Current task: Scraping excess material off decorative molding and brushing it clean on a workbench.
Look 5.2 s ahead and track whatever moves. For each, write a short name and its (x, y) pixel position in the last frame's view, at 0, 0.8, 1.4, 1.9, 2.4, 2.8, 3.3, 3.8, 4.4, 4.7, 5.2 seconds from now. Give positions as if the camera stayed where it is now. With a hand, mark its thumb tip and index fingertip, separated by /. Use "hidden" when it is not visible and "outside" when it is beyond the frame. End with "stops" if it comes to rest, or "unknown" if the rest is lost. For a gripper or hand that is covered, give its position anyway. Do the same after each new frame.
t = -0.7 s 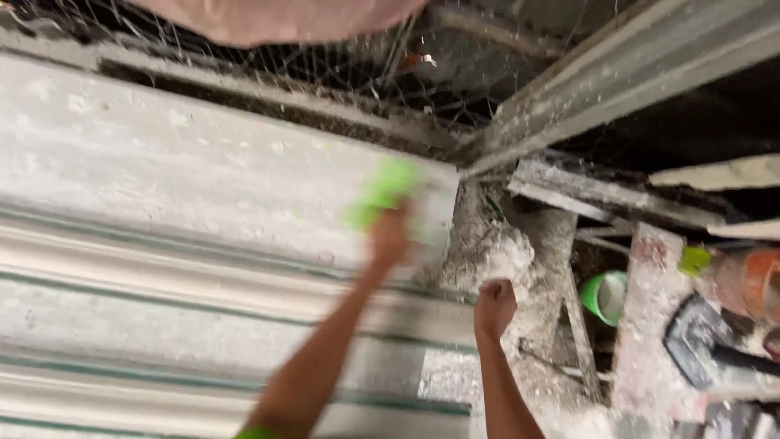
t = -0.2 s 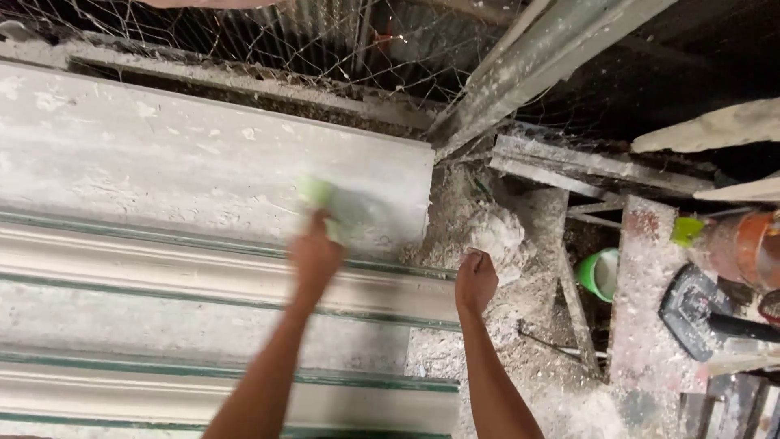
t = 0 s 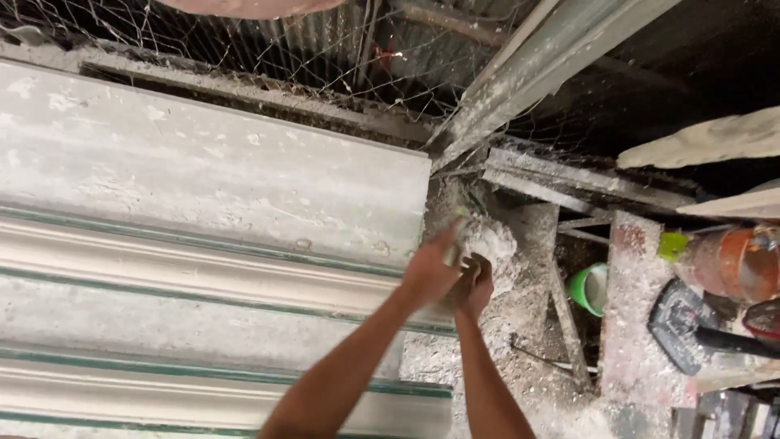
green hand brush: (453, 244) (311, 209) (310, 220) (312, 216) (196, 270) (482, 311) (409, 300) (517, 430) outside outside outside
left hand: (466, 263)/(463, 224) (312, 224)/(288, 199) (297, 235)/(272, 213) (297, 229)/(271, 208) (204, 303)/(186, 292) (466, 315)/(464, 301) (389, 320)/(383, 295) (489, 390)/(490, 377) outside outside outside
right hand: (479, 264)/(472, 253) (456, 232)/(453, 232) (427, 217)/(432, 221) (432, 205)/(433, 212) (500, 273)/(485, 271) (513, 269)/(513, 262) (526, 306)/(522, 294) (514, 329)/(506, 314) (508, 340)/(509, 338) (358, 367)/(344, 355) (8, 422)/(40, 428)

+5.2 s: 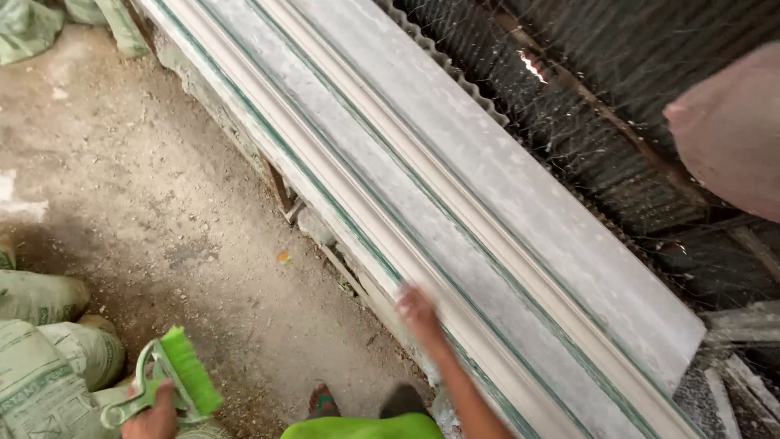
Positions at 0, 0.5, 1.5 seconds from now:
green hand brush: (174, 377) (247, 272) (137, 104)
left hand: (170, 382)/(156, 391) (243, 272)/(238, 273) (125, 103)/(132, 109)
right hand: (401, 292)/(400, 308) (427, 214)/(434, 209) (150, 88)/(159, 61)

